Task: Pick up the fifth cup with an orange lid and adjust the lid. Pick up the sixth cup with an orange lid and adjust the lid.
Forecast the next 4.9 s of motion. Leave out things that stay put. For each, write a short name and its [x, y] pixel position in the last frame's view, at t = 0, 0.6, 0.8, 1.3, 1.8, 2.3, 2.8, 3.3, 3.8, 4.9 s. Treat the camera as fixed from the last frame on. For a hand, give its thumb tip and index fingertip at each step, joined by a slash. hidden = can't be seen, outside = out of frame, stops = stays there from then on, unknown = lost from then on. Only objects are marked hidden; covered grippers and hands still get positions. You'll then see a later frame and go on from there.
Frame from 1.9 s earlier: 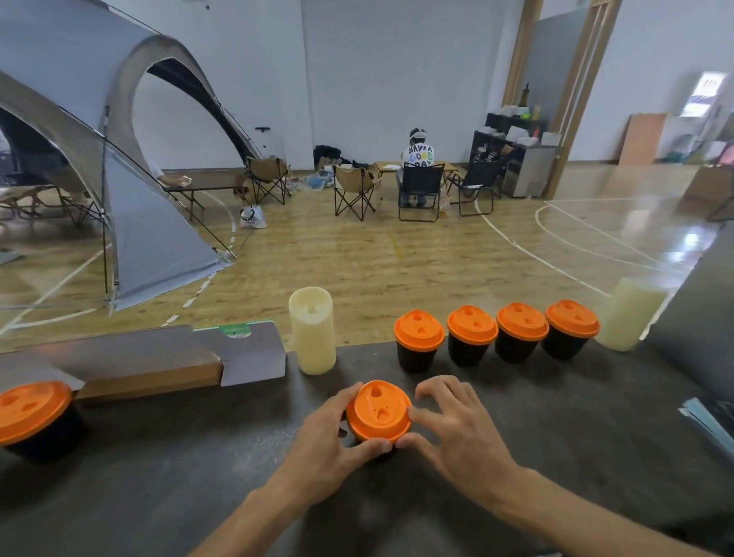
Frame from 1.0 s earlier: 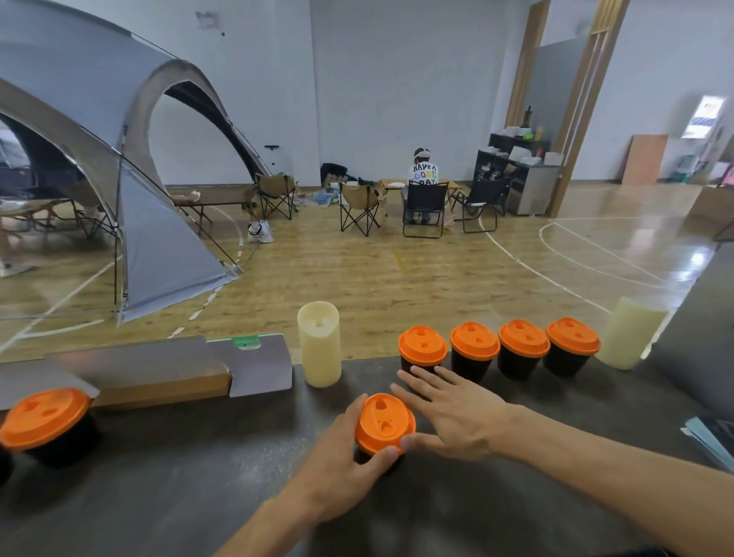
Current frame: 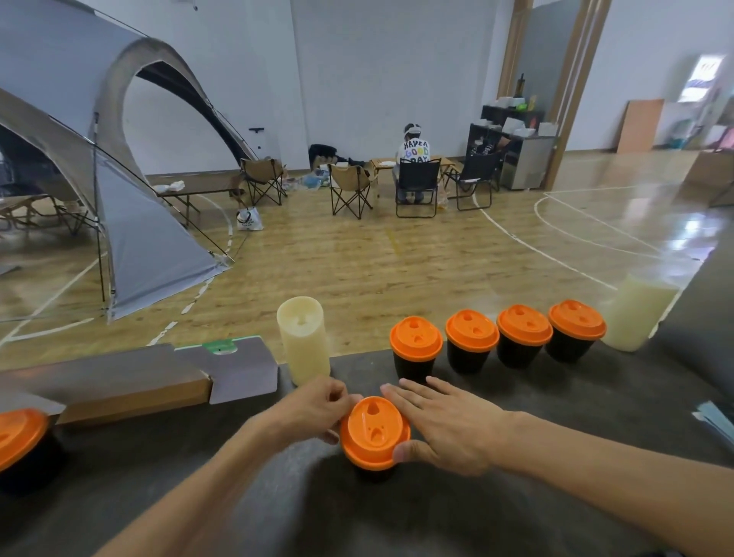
black cup with orange lid: [375, 436] [388, 432] [454, 422] [609, 379] [610, 374] [620, 375] stops
black cup with orange lid: [21, 450] [21, 450] [21, 450] [21, 450] [21, 450] [21, 450] [21, 450] [15, 441] [142, 437] [318, 428]
left hand: [361, 392]/[354, 412] [389, 478]/[381, 413] [463, 461]/[444, 395] [634, 402]/[601, 360] [631, 396]/[587, 344] [441, 388]/[414, 347] [22, 487]/outside [1, 464]/outside [137, 474]/[123, 405] [318, 458]/[309, 388]
right hand: [389, 456]/[380, 387] [411, 449]/[425, 411] [477, 446]/[483, 405] [642, 397]/[636, 363] [648, 392]/[635, 347] [507, 388]/[479, 322] [24, 501]/[87, 407] outside/[29, 402] [99, 491]/[153, 411] [333, 427]/[331, 399]

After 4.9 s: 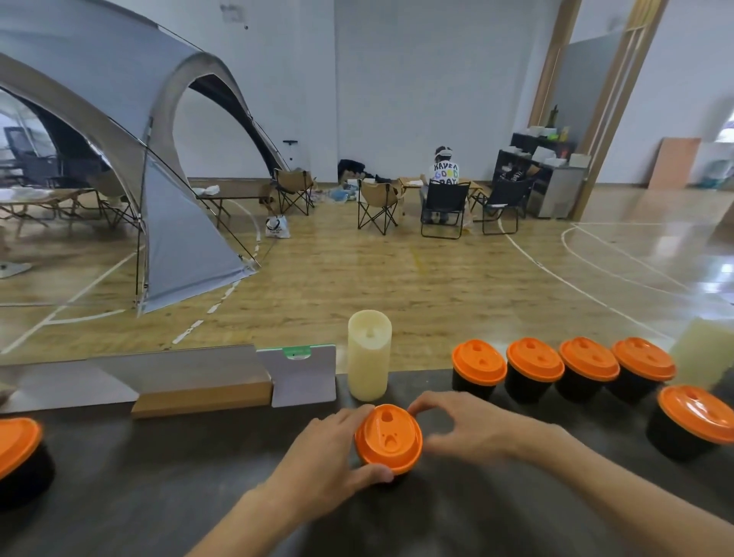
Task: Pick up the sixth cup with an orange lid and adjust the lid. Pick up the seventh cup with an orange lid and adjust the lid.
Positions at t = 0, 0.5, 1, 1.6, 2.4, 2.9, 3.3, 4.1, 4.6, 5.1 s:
black cup with orange lid: [388, 442] [391, 441] [391, 441] [392, 440] [387, 442] [388, 443] [386, 444] [611, 444] [631, 419] [620, 417]
left hand: [397, 472]/[381, 401] [398, 470]/[376, 395] [400, 475]/[379, 399] [398, 471]/[377, 396] [365, 442]/[373, 413] [388, 395]/[372, 410] [371, 455]/[382, 412] [608, 471]/[585, 410] [633, 444]/[609, 404] [574, 431]/[541, 383]
right hand: [412, 442]/[402, 414] [375, 399]/[397, 420] [411, 433]/[392, 411] [390, 472]/[392, 387] [394, 473]/[397, 389] [393, 473]/[397, 389] [393, 473]/[397, 400] [637, 476]/[613, 410] [659, 444]/[629, 390] [616, 431]/[590, 364]

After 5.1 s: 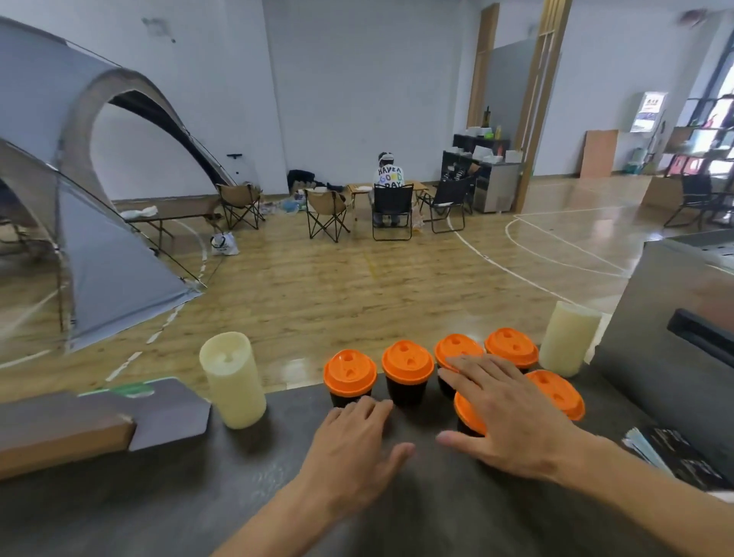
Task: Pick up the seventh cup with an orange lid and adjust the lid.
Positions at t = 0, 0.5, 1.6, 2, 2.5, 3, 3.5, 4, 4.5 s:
black cup with orange lid: outside outside outside [59, 506] [239, 473] [243, 473] [247, 472] [241, 473] [241, 471]
left hand: [412, 437]/[393, 389] outside outside [31, 538]/[47, 460] [230, 496]/[230, 425] [230, 505]/[234, 429] [236, 499]/[236, 432] [229, 507]/[235, 428] [242, 493]/[238, 432]
right hand: [436, 434]/[433, 364] outside/[77, 439] outside outside/[77, 458] [222, 513]/[256, 423] [277, 456]/[267, 440] [241, 426]/[264, 447] [243, 504]/[249, 441] [234, 506]/[256, 408]

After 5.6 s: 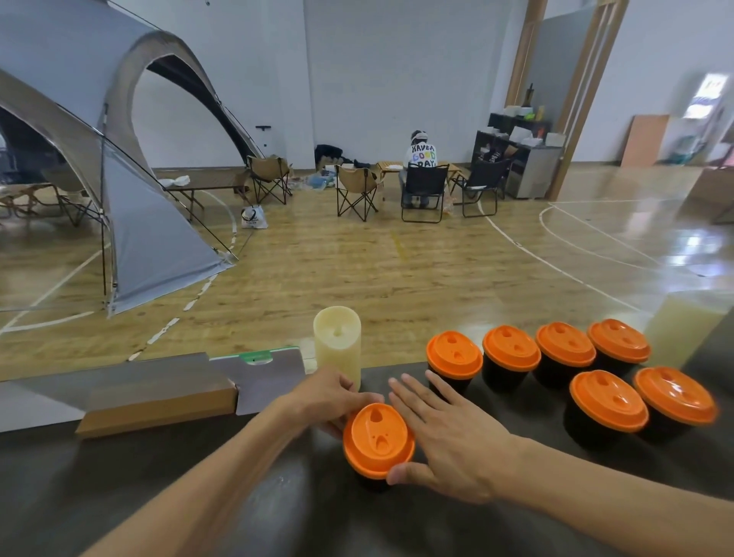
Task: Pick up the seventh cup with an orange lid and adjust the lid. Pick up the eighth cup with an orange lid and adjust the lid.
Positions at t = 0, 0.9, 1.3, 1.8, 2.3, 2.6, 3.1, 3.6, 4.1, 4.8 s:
black cup with orange lid: [378, 444] [411, 446] [535, 427] [554, 409] [553, 407] [542, 412] stops
black cup with orange lid: outside outside outside outside outside outside outside outside outside [248, 462]
left hand: [384, 395]/[362, 411] [408, 480]/[385, 399] [533, 456]/[500, 394] [560, 431]/[525, 383] [553, 430]/[509, 370] [498, 430]/[466, 386] [135, 510]/[113, 463] outside outside [233, 495]/[226, 430]
right hand: [385, 477]/[383, 386] [415, 484]/[414, 400] [548, 465]/[525, 386] [568, 436]/[544, 376] [569, 429]/[546, 366] [526, 427]/[500, 361] [170, 514]/[175, 427] outside outside [238, 508]/[279, 439]

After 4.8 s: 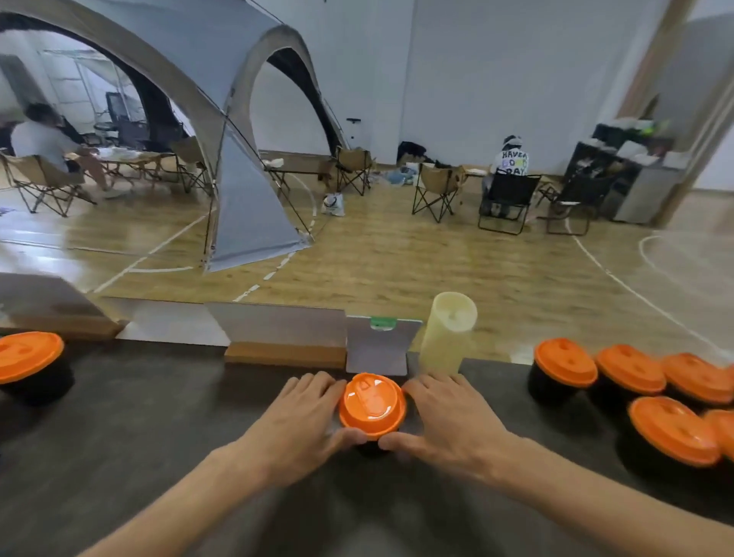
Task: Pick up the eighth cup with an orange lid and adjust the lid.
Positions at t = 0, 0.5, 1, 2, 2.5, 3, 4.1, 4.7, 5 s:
black cup with orange lid: [372, 410] [472, 424] [473, 422] [474, 422] [476, 419] [473, 420] [470, 425] [470, 420] [530, 427]
left hand: [371, 430]/[354, 379] [467, 443]/[459, 382] [489, 449]/[458, 380] [487, 451]/[452, 376] [487, 445]/[453, 380] [495, 444]/[457, 382] [471, 384]/[447, 389] [465, 449]/[466, 391] [542, 471]/[514, 390]
right hand: [373, 443]/[398, 398] [474, 456]/[498, 416] [478, 454]/[493, 411] [494, 419]/[470, 384] [457, 448]/[461, 381] [473, 458]/[481, 371] [480, 459]/[475, 375] [476, 453]/[478, 377] [537, 465]/[531, 388]

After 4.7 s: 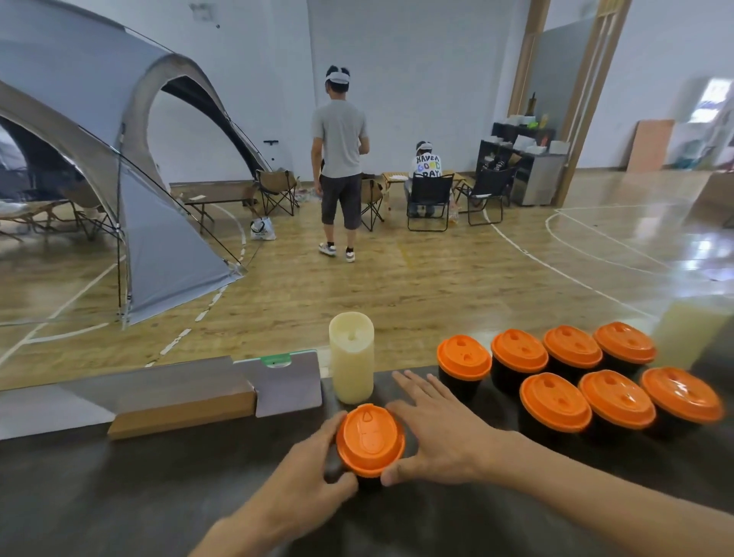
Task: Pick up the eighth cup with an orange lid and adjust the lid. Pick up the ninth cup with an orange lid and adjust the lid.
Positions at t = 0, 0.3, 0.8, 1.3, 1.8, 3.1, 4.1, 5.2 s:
black cup with orange lid: [369, 443] [425, 437] [488, 417] [492, 415] [485, 413] stops
black cup with orange lid: hidden hidden hidden hidden hidden outside [335, 451] [341, 452]
left hand: [367, 475]/[364, 414] [436, 479]/[411, 400] [492, 446]/[460, 389] [494, 449]/[454, 381] [322, 445]/[296, 386] outside [332, 480]/[316, 406] [349, 483]/[327, 413]
right hand: [376, 478]/[379, 394] [431, 475]/[427, 394] [494, 446]/[493, 385] [497, 441]/[492, 374] [312, 467]/[320, 394] outside [333, 478]/[343, 410] [337, 407]/[344, 419]

